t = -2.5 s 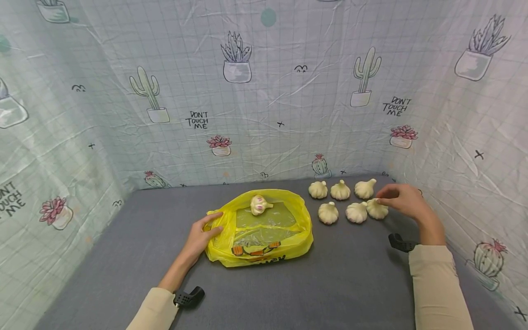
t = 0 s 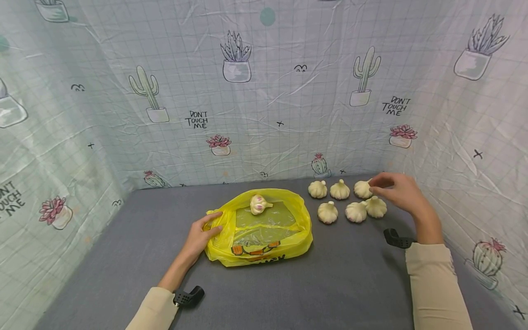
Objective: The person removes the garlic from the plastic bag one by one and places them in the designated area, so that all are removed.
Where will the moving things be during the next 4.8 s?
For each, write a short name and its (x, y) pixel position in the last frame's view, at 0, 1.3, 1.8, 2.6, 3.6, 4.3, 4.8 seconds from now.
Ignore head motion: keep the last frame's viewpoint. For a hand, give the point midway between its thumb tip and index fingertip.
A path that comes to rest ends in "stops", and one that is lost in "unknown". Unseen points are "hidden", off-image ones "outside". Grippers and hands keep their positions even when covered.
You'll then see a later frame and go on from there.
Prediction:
right hand: (368, 186) (361, 184) (359, 183) (356, 184) (351, 184) (332, 190) (310, 191)

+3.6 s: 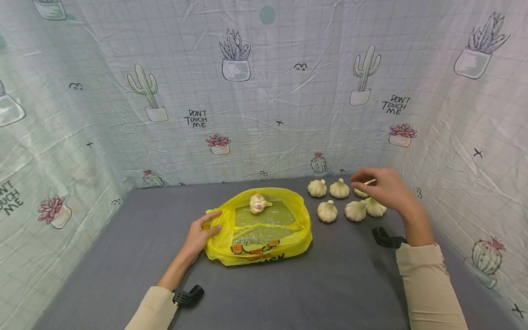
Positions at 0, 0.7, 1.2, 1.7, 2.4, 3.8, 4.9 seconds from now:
purple-streaked white garlic bulb: (258, 204) (258, 204) (258, 204) (258, 204) (257, 204) (251, 208) (249, 213)
right hand: (351, 183) (331, 189) (309, 190) (276, 195) (256, 201) (250, 208) (246, 211)

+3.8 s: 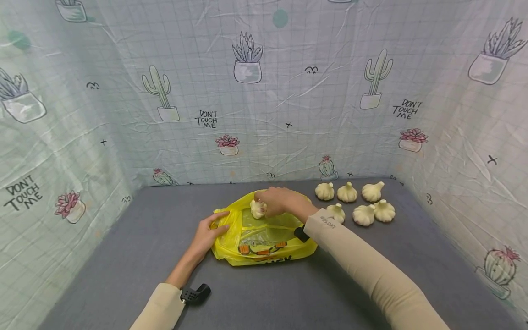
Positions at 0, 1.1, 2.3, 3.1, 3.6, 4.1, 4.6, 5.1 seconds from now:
purple-streaked white garlic bulb: (258, 209) (256, 213) (251, 216) (250, 218) (249, 219) (254, 220) stops
right hand: (258, 209) (254, 211) (259, 216) (262, 219) (262, 210) (264, 206) (261, 212) (258, 209)

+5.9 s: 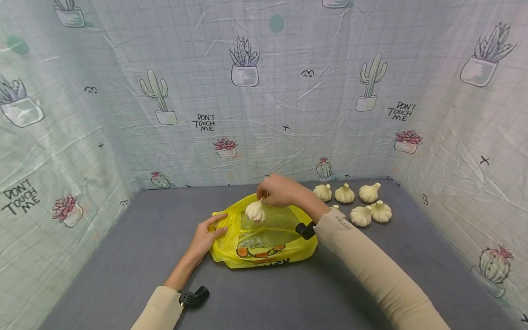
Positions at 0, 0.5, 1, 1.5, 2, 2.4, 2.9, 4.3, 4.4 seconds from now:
purple-streaked white garlic bulb: (256, 212) (263, 204) (270, 198) (277, 193) (290, 194) (300, 195) (306, 196) (318, 199) (319, 198)
right hand: (258, 201) (266, 195) (275, 190) (285, 187) (298, 187) (308, 188) (315, 188) (327, 192) (328, 192)

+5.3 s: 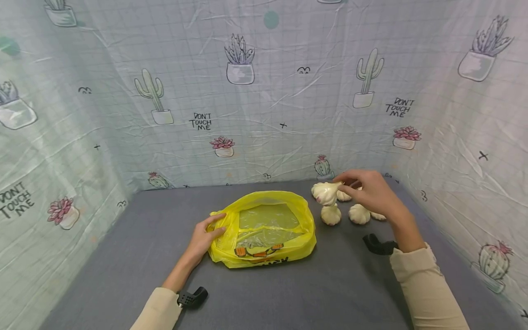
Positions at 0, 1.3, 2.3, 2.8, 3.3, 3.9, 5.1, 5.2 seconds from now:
purple-streaked white garlic bulb: (325, 192) (339, 187) (343, 188) (343, 188) (345, 188) (346, 187) (353, 184) (354, 184)
right hand: (336, 186) (349, 180) (354, 178) (354, 178) (356, 178) (358, 178) (364, 176) (365, 176)

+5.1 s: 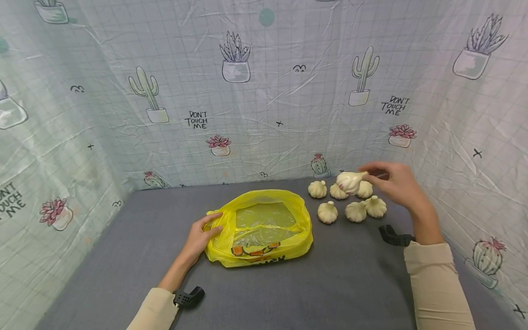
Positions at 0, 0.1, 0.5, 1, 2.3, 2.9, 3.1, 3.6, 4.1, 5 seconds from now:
purple-streaked white garlic bulb: (349, 182) (350, 182) (351, 181) (353, 182) (356, 184) (361, 185) (364, 187) (359, 200) (352, 211) (340, 225)
right hand: (360, 174) (361, 174) (363, 174) (364, 174) (366, 175) (372, 176) (374, 178) (366, 189) (357, 200) (345, 215)

